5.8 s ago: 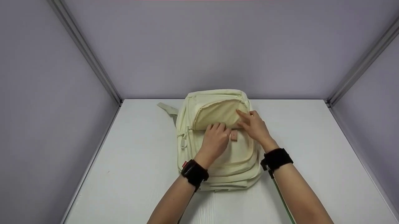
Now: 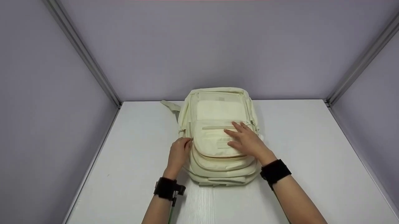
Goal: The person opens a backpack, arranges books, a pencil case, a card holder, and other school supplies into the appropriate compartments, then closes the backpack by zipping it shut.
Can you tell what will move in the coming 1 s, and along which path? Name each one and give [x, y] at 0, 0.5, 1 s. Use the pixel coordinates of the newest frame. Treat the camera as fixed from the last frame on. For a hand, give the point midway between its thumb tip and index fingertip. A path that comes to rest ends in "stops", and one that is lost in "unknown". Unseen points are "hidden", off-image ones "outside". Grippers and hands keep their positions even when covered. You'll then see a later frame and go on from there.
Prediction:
left hand: [191, 140] [192, 148] [194, 151]

